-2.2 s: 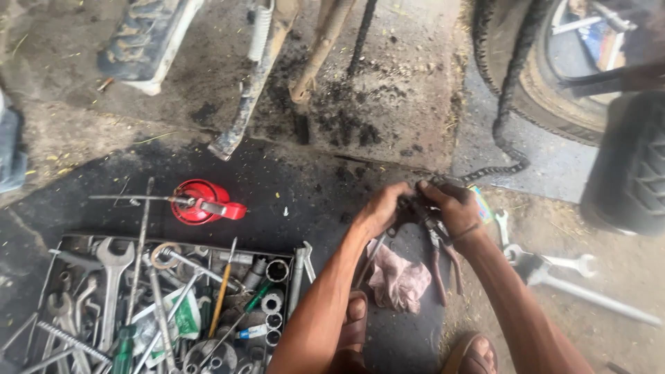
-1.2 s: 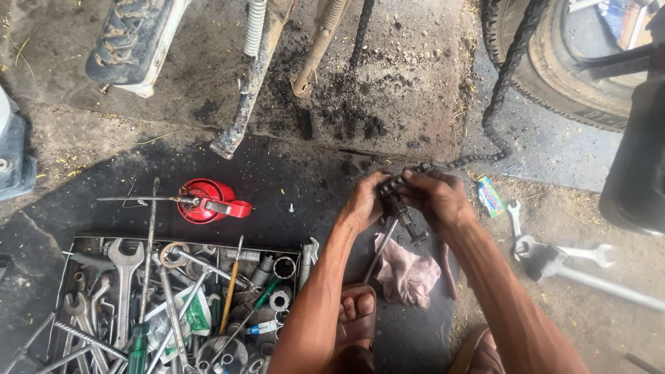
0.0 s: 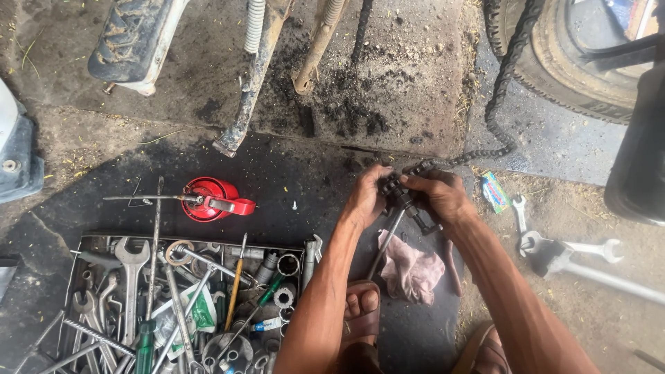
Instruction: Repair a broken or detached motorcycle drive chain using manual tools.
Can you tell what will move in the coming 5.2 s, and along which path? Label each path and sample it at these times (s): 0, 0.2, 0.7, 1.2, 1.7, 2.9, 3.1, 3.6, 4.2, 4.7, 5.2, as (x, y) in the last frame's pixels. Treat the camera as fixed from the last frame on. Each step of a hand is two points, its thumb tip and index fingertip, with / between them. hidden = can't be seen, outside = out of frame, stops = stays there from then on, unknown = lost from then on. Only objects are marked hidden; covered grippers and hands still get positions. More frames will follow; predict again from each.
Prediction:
left hand: (387, 170)/(385, 180) (388, 172)/(389, 177) (392, 179)/(391, 178) (393, 181)/(392, 176) (394, 181)/(394, 174) (396, 181)/(395, 175) stops
right hand: (404, 182)/(407, 181) (406, 179)/(406, 178) (418, 193)/(420, 193) (409, 221)/(425, 206) (410, 212)/(413, 216) (417, 211)/(417, 212) (413, 214)/(418, 216) (422, 205)/(413, 217) (418, 207)/(410, 219) (425, 203)/(416, 219) (409, 219)/(419, 213)

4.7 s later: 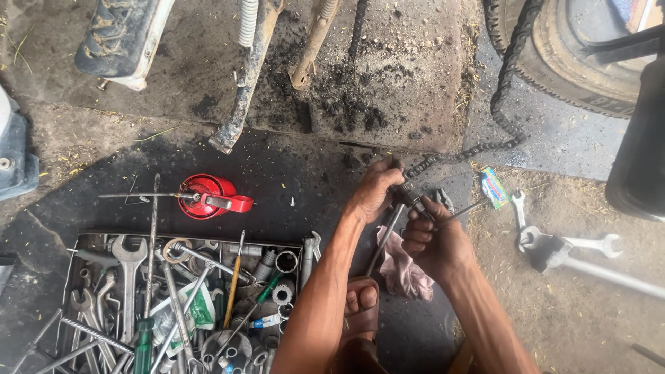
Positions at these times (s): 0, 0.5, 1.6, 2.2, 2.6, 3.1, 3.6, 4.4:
left hand: (403, 179)/(401, 172) (401, 179)/(398, 173) (404, 173)/(405, 176) (403, 178)/(398, 179) (403, 178)/(403, 176) (407, 178)/(402, 177) (406, 178)/(403, 177) (410, 161)/(419, 167)
right hand: (429, 199)/(420, 214) (413, 215)/(422, 208) (417, 212)/(422, 216) (417, 209)/(421, 211) (420, 213)/(425, 205) (424, 212)/(432, 204) (438, 211)/(444, 212) (429, 242)/(431, 211)

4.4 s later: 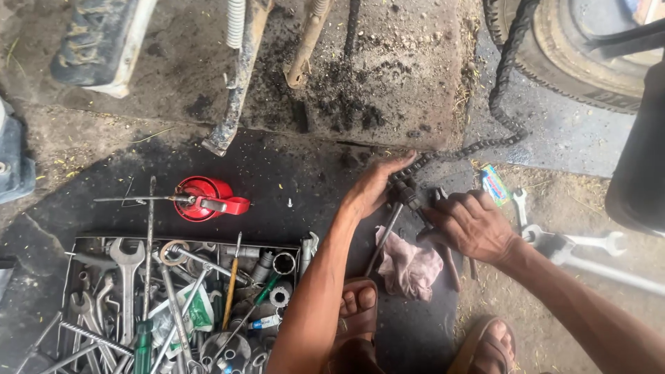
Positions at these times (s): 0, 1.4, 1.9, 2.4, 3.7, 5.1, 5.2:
black motorcycle drive chain: (510, 125) (494, 124) (517, 125) (517, 143) (471, 153) (492, 156) (493, 150)
chain breaker tool: (408, 194) (433, 199) (428, 201) (413, 198) (341, 192) (405, 181) (409, 179)
grey tubular socket pipe: (306, 264) (306, 264) (306, 264) (306, 264) hidden (434, 249) (440, 242)
left hand: (407, 157)/(417, 162) (426, 170)/(414, 186) (395, 172)/(409, 173) (384, 184)/(399, 173) (345, 161)/(343, 173) (409, 149)/(393, 163) (415, 149)/(398, 159)
right hand: (426, 239)/(428, 208) (428, 234)/(436, 228) (437, 230)/(437, 225) (421, 247)/(439, 237) (437, 210)/(435, 210) (386, 231)/(394, 227) (396, 218)/(388, 234)

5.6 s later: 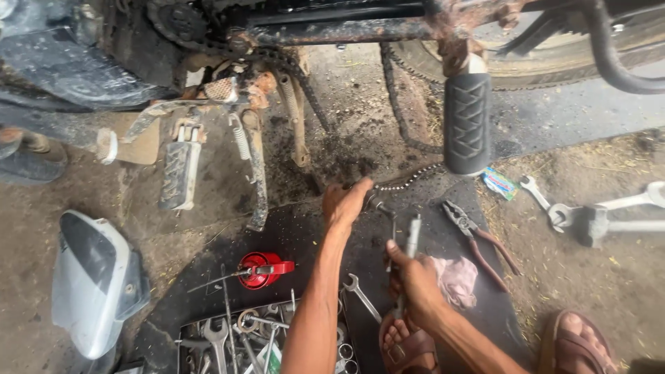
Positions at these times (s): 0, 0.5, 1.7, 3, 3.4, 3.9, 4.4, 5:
chain breaker tool: (375, 203) (389, 211) (374, 223) (353, 237) (377, 225) (376, 221) stops
thin steel rod: (402, 234) (402, 234) (402, 234) (402, 187) (384, 195) (393, 196) (406, 194) (408, 193)
grey tubular socket pipe: (409, 255) (403, 265) (409, 261) hidden (413, 212) (413, 212) (413, 212) (429, 219)
left hand: (369, 184)/(359, 193) (380, 195)/(361, 204) (365, 221)/(359, 222) (330, 197)/(355, 227) (353, 191)/(357, 200) (368, 210)/(362, 189) (372, 193)/(376, 199) (363, 187)/(372, 201)
right hand: (392, 246)/(391, 265) (371, 283)/(394, 269) (403, 277)/(411, 260) (361, 229)/(366, 222) (363, 219)/(353, 215) (389, 201)/(380, 194) (430, 198)/(427, 189) (447, 250)/(464, 233)

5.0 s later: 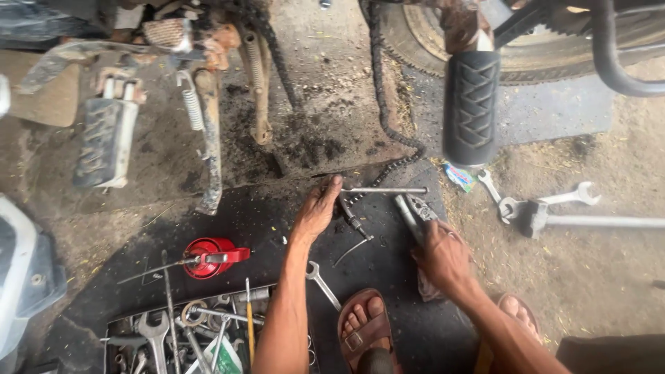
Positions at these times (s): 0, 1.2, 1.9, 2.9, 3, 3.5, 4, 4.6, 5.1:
black motorcycle drive chain: (403, 140) (400, 139) (393, 141) (394, 144) (393, 144) (398, 149) (401, 154) (409, 157) (410, 152)
chain breaker tool: (349, 213) (345, 214) (351, 217) (345, 213) (345, 222) (356, 207) (366, 204) (371, 209) (371, 211)
thin steel rod: (384, 190) (381, 188) (371, 185) (367, 187) (368, 189) (396, 183) (399, 186) (409, 187) (403, 190)
grey tubular socket pipe: (414, 224) (343, 248) (342, 221) (316, 224) (316, 225) (327, 209) (358, 211) (373, 216) (353, 218)
left hand: (337, 179)/(344, 194) (338, 177)/(347, 192) (351, 230)/(351, 187) (357, 235)/(357, 195) (351, 215)/(356, 193) (381, 191)/(364, 199) (394, 204)/(369, 209) (386, 204)/(367, 199) (382, 205)/(370, 206)
right hand: (414, 248)/(432, 232) (356, 250)/(348, 239) (365, 217)/(369, 214) (389, 202)/(361, 204) (387, 207)/(359, 213) (386, 232)/(386, 221) (392, 241)/(400, 238) (399, 248)/(402, 242) (390, 254)/(388, 243)

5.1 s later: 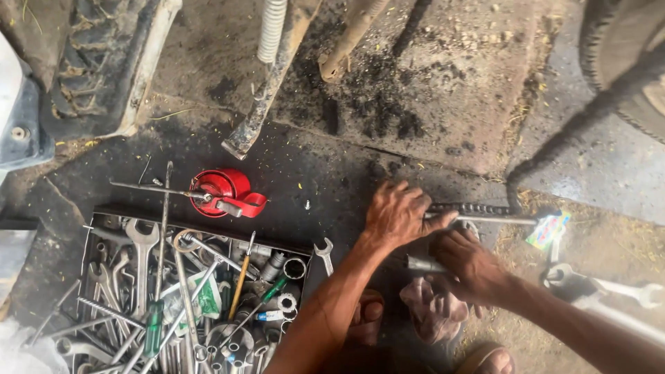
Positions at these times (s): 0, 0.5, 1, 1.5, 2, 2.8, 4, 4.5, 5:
black motorcycle drive chain: (514, 179) (519, 176) (488, 184) (469, 193) (472, 186) (482, 191) stops
chain breaker tool: (426, 216) (402, 224) (379, 232) (361, 211) (368, 212) (350, 224) (361, 223) (360, 234) (356, 226)
thin steel rod: (480, 218) (479, 210) (429, 249) (406, 254) (414, 243) (424, 256) stops
grey tubular socket pipe: (434, 265) (433, 261) (417, 271) (394, 256) (399, 260) (380, 262) (391, 282) (403, 266) (414, 268)
left hand: (448, 225)/(422, 203) (446, 220)/(421, 193) (431, 213)/(390, 203) (379, 213)/(374, 199) (373, 197)/(373, 187) (346, 215)/(356, 230) (372, 223)/(361, 234) (347, 239)/(356, 256) (342, 249)/(345, 264)
right hand: (427, 276)/(428, 261) (434, 273)/(434, 245) (411, 285)/(397, 251) (388, 271)/(404, 257) (396, 274)/(413, 266) (379, 276)/(397, 270) (393, 293)/(403, 279) (405, 282)/(410, 272) (406, 280)/(407, 273)

